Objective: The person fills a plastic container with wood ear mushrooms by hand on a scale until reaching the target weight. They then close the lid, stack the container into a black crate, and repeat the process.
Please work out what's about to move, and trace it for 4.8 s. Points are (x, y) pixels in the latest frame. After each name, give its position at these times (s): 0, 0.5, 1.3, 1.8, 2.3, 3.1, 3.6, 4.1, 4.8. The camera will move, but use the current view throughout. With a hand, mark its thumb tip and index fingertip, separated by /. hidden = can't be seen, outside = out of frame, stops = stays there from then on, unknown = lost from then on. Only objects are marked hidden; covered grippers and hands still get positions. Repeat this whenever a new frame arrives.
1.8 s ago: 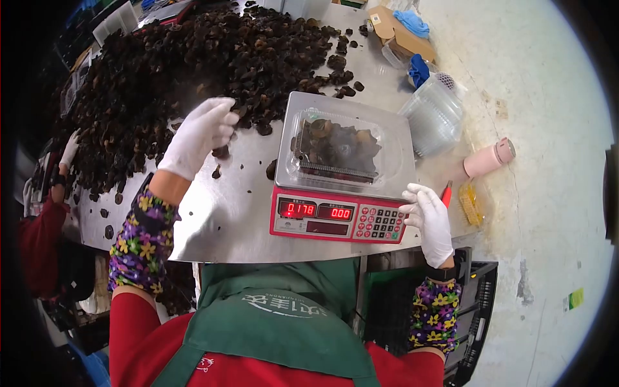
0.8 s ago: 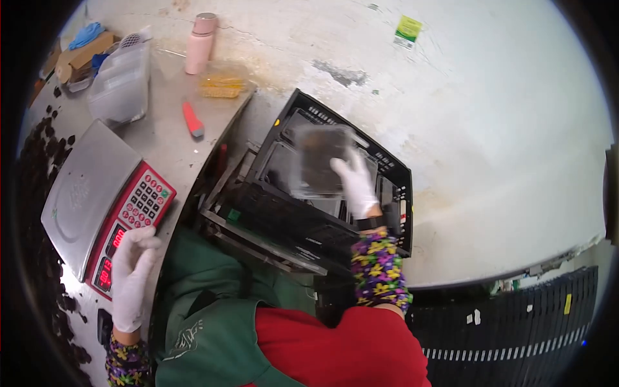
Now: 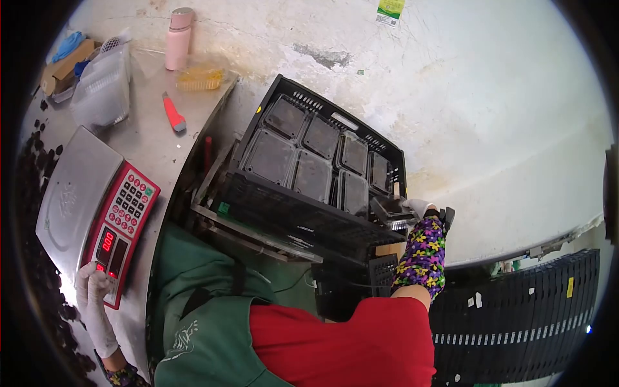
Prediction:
left hand: (91, 274)/(94, 265) (80, 290)/(80, 280) unknown
right hand: (399, 203)/(399, 210) (384, 142)/(386, 142) (135, 21)/(145, 11) (135, 8)/(144, 4) (116, 30)/(128, 26) (119, 54)/(127, 35) (109, 41)/(128, 30) (123, 38)/(133, 25) unknown

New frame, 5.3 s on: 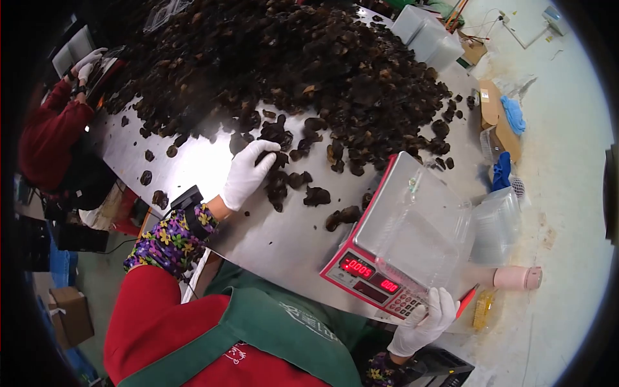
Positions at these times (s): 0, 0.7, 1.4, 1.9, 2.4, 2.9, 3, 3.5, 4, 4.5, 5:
handful of wood ear mushrooms: (278, 179) (268, 183) (268, 165) (411, 260) (402, 253) (402, 253) (402, 253) (402, 253) hidden hidden hidden
handful of wood ear mushrooms: hidden (301, 179) (301, 179) (301, 179) (277, 174) (289, 165) (299, 179) (412, 225) (397, 234) hidden hidden
left hand: (275, 158)/(280, 150) (264, 176)/(266, 166) (277, 168)/(279, 161) (414, 274)/(430, 244) (277, 185)/(284, 175) (298, 173)/(297, 166) (307, 187)/(309, 174) (406, 230)/(412, 218) (325, 218)/(331, 174) (319, 238)/(322, 210) (190, 207)/(184, 207)
right hand: (420, 304)/(432, 290) (429, 296)/(435, 285) (417, 291)/(426, 280) (401, 289)/(405, 276) (424, 296)/(429, 286) (425, 302)/(429, 292) (426, 301)/(431, 292) (426, 298)/(430, 288) (430, 306)/(433, 298) (422, 306)/(426, 296) (376, 311)/(378, 300)

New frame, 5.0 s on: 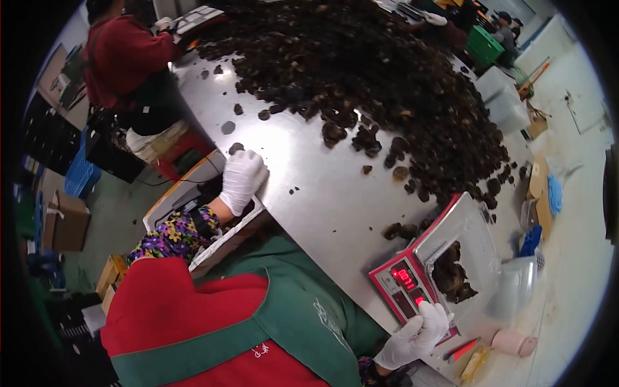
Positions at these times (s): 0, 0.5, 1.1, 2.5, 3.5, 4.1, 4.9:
left hand: (268, 170)/(262, 168) (321, 215)/(327, 184) (241, 132)/(243, 113) (346, 208)/(363, 201) (334, 193)/(350, 189) (320, 176)/(327, 166) (246, 177)/(248, 162)
right hand: (420, 314)/(423, 304) (365, 291)/(365, 279) (324, 272)/(332, 254) (317, 268)/(334, 241) stops

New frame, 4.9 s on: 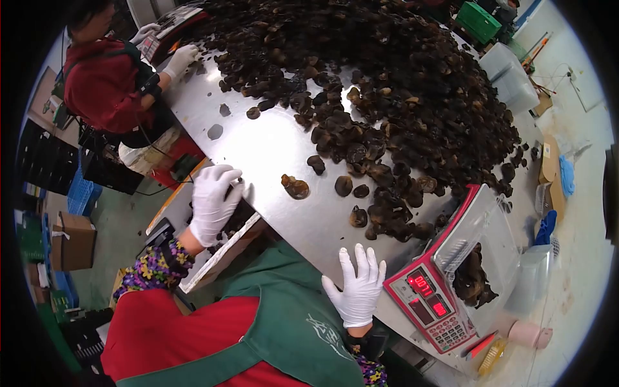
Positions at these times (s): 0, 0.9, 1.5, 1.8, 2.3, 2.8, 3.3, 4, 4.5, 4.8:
handful of wood ear mushrooms: hidden hidden (329, 207) (325, 203) (325, 203) (325, 203) (325, 203) (325, 203) (335, 205) (344, 190)
left hand: (238, 186)/(238, 170) (348, 151)/(358, 122) (322, 211)/(334, 194) (306, 125)/(309, 113) (300, 105)/(304, 102) (320, 105)/(319, 102) (241, 149)/(241, 128) (321, 157)/(323, 152) (335, 225)/(346, 203) (354, 206)/(361, 189)

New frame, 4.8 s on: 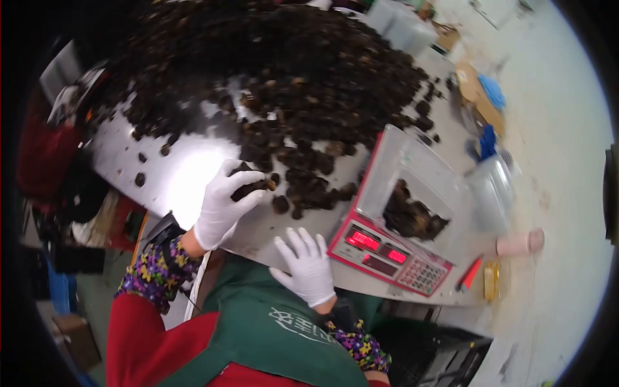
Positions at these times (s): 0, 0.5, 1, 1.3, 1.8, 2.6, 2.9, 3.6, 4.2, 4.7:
handful of wood ear mushrooms: (251, 184) (431, 217) (408, 206) hidden hidden hidden hidden hidden hidden hidden
handful of wood ear mushrooms: hidden hidden (320, 196) (319, 204) (262, 167) (435, 216) (423, 211) hidden hidden hidden
wood ear mushroom piece: hidden hidden hidden hidden hidden hidden (453, 223) (486, 223) hidden hidden
left hand: (261, 193)/(260, 176) (429, 238)/(445, 225) (338, 161)/(336, 126) (313, 213)/(321, 191) (267, 158)/(270, 151) (425, 245)/(459, 192) (419, 222)/(433, 191) (425, 236)/(443, 192) (324, 146)/(327, 123) (411, 234)/(427, 184)
right hand: (274, 268)/(279, 238) (286, 271)/(288, 252) (288, 271)/(289, 255) (286, 268)/(288, 254) (286, 266)/(287, 251) (432, 268)/(459, 244) (432, 247)/(455, 219) (492, 228)/(495, 222) (470, 243)/(470, 233) (437, 251)/(453, 231)

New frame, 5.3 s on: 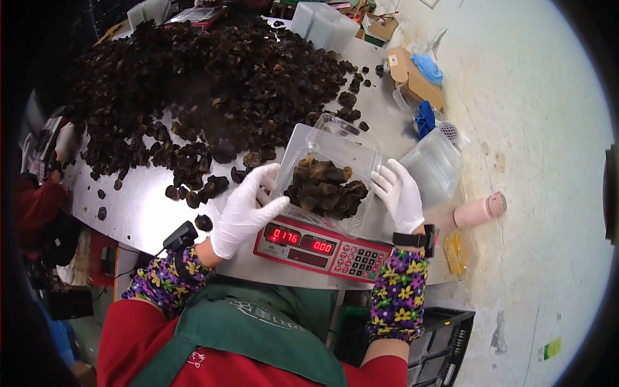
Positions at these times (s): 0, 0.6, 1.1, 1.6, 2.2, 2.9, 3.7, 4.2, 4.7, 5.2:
clear plastic clamshell container: (327, 182) (330, 196) (329, 195) (367, 230) (438, 362) hidden hidden hidden hidden hidden
clear plastic clamshell container: hidden hidden hidden hidden hidden hidden (427, 160) (467, 161) (309, 168) (298, 173)
handful of wood ear mushrooms: hidden hidden hidden hidden hidden (244, 192) (241, 191) (265, 196) (264, 158) (291, 181)
left hand: (282, 200)/(278, 168) (281, 202)/(283, 196) (280, 214)/(275, 209) (327, 267)/(322, 258) (278, 232)/(284, 232) (169, 210)/(173, 203) (235, 185)/(240, 172) (262, 199)/(268, 187) (256, 167)/(265, 151) (269, 189)/(271, 152)
right hand: (398, 165)/(390, 160) (365, 235)/(368, 224) (362, 234)/(364, 235) (375, 265)/(374, 239) (444, 374)/(442, 372) (431, 179)/(434, 171) (442, 178)/(440, 184) (484, 175)/(485, 180) (337, 226)/(333, 215) (330, 237)/(332, 225)

